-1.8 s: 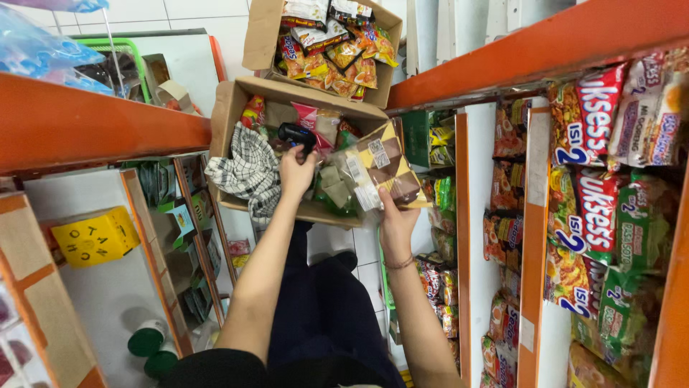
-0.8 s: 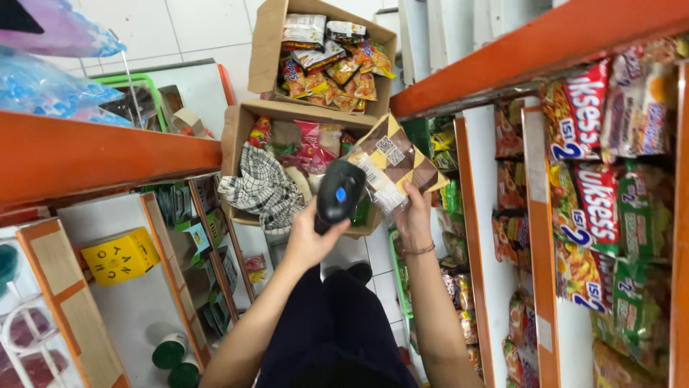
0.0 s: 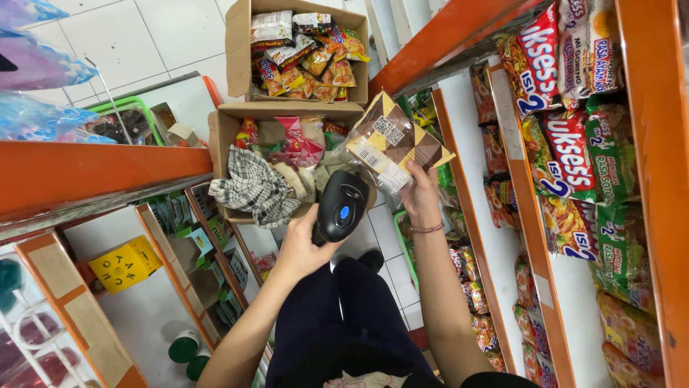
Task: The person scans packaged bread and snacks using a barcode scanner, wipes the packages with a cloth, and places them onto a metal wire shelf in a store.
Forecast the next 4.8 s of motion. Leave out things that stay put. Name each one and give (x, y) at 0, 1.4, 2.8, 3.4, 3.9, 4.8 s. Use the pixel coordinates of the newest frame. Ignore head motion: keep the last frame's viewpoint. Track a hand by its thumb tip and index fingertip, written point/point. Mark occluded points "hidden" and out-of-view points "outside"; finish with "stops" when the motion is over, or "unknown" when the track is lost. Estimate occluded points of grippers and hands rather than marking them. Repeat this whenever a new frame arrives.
brown and yellow Aoka bread pack: (396, 145) (390, 183) (597, 323) (682, 387) outside outside
black barcode scanner: (340, 208) (306, 166) stops
left hand: (345, 232)/(334, 215) (371, 171)/(362, 135) (634, 266)/(621, 261) outside outside outside
right hand: (410, 163)/(414, 144) (398, 212)/(398, 198) (583, 352)/(611, 332) outside outside outside

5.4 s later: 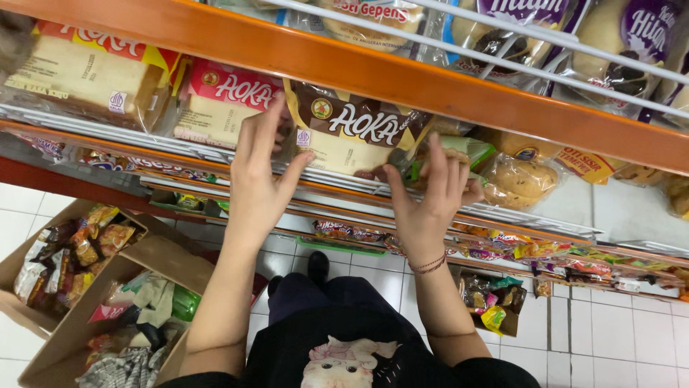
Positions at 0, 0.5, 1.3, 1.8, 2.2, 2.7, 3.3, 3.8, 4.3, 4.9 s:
brown and yellow Aoka bread pack: (353, 129) (359, 129) (380, 167) stops
pink Aoka bread pack: (116, 303) (116, 303) (116, 303) (116, 303) (127, 311) (47, 351) (63, 316) (118, 271) (199, 205) (240, 137)
left hand: (308, 156)/(279, 101) (311, 161)/(295, 116) (181, 322)/(173, 311) (117, 335)/(104, 338) (124, 310)/(119, 316) (80, 335)/(65, 332) (2, 348)/outside (35, 294)/(40, 289) (154, 251)/(119, 195) (195, 181)/(160, 135)
right hand: (389, 167)/(431, 139) (388, 172)/(394, 157) (173, 298)/(160, 290) (113, 325)/(102, 322) (120, 319)/(112, 316) (97, 330)/(74, 316) (141, 272)/(137, 282) (195, 243)/(182, 230) (235, 231)/(265, 181) (275, 192)/(284, 173)

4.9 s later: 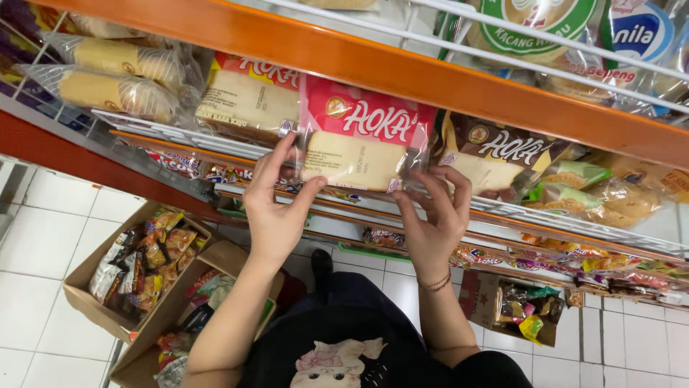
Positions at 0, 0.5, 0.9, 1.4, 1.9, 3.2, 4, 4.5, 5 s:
pale green cloth: (219, 291) (219, 291) (219, 291) (219, 291) hidden (216, 315) (209, 339) (192, 362) (186, 385)
left hand: (320, 183)/(292, 136) (328, 157)/(319, 126) (328, 161)/(322, 148) (272, 197)/(268, 187) (189, 317)/(177, 313) (224, 321)/(214, 315) (198, 343)/(204, 337) (204, 362)/(179, 352) (189, 384)/(182, 385)
right hand: (398, 193)/(414, 173) (407, 176)/(406, 162) (398, 180)/(397, 167) (377, 219)/(379, 210) (245, 282)/(233, 273) (215, 306)/(211, 306) (211, 324)/(207, 329) (202, 328)/(202, 333) (220, 343)/(194, 345)

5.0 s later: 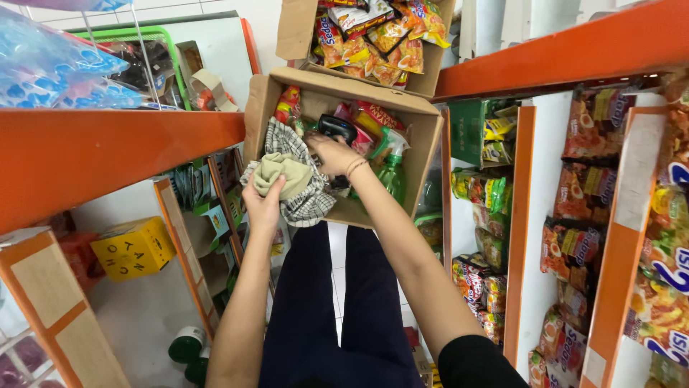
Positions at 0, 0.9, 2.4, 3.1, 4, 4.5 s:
pale green cloth: (281, 175) (273, 179) outside hidden outside outside
brown and yellow Aoka bread pack: hidden (335, 157) (640, 305) outside outside (668, 311)
left hand: (282, 177)/(272, 163) (274, 180)/(258, 162) (605, 363)/(538, 257) outside (537, 370)/(544, 294) outside
right hand: (318, 169)/(303, 137) (340, 170)/(339, 143) outside outside outside outside

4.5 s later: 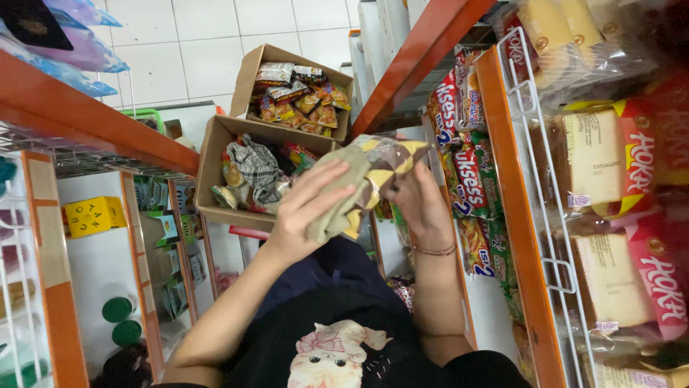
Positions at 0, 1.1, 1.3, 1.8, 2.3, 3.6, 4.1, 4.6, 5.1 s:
pale green cloth: (339, 192) (355, 189) (312, 165) (336, 220) (302, 179) hidden hidden hidden hidden
brown and yellow Aoka bread pack: (384, 167) (313, 157) (354, 180) (356, 161) (354, 185) (333, 181) (334, 189) (322, 193) (327, 165)
black and white checkered cloth: (258, 169) (258, 169) (258, 169) (258, 169) (258, 169) (301, 170) (286, 166) (296, 158) (270, 194)
left hand: (344, 212)/(351, 184) (363, 227)/(377, 194) (329, 192)/(325, 154) (335, 237)/(346, 221) (312, 180)/(301, 163) (279, 197)/(285, 154) (295, 202)/(285, 169) (313, 193)/(305, 161) (241, 184)/(265, 173)
right hand: (420, 162)/(398, 138) (393, 161)/(366, 132) (397, 163)/(367, 131) (420, 142)/(398, 113) (384, 168)/(367, 162) (345, 166)/(329, 159) (343, 173)/(315, 170) (335, 160)/(317, 153) (384, 144)/(344, 129)

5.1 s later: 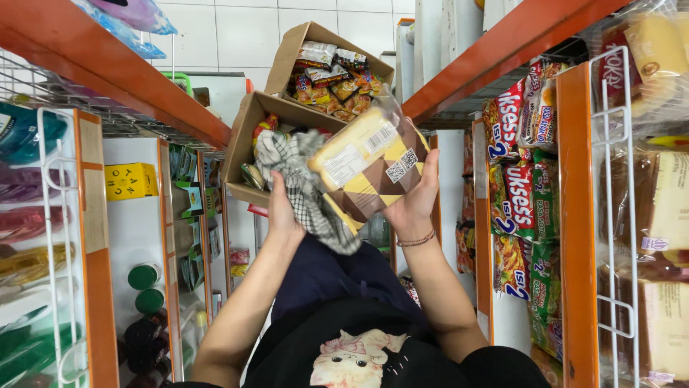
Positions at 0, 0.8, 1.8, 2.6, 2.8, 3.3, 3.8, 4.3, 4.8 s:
brown and yellow Aoka bread pack: (371, 165) (351, 157) (364, 164) (392, 162) (378, 164) (345, 171) (373, 168) (382, 166) (386, 149)
black and white checkered cloth: (301, 183) (348, 206) (328, 163) (291, 158) (279, 153) (285, 153) stops
left hand: (276, 172)/(300, 161) (356, 239)/(383, 232) (345, 188)/(335, 150) (307, 173)/(298, 145) (309, 164)/(293, 146) (312, 167)/(343, 162) (324, 145)/(326, 143) (327, 144)/(306, 138) (313, 189)/(319, 150)
right hand: (436, 151)/(395, 129) (382, 161)/(369, 138) (394, 165)/(366, 151) (430, 164)/(422, 144) (397, 169)/(399, 150) (358, 183)/(381, 152) (379, 181)/(389, 169) (389, 175)/(400, 167) (396, 164)/(403, 153)

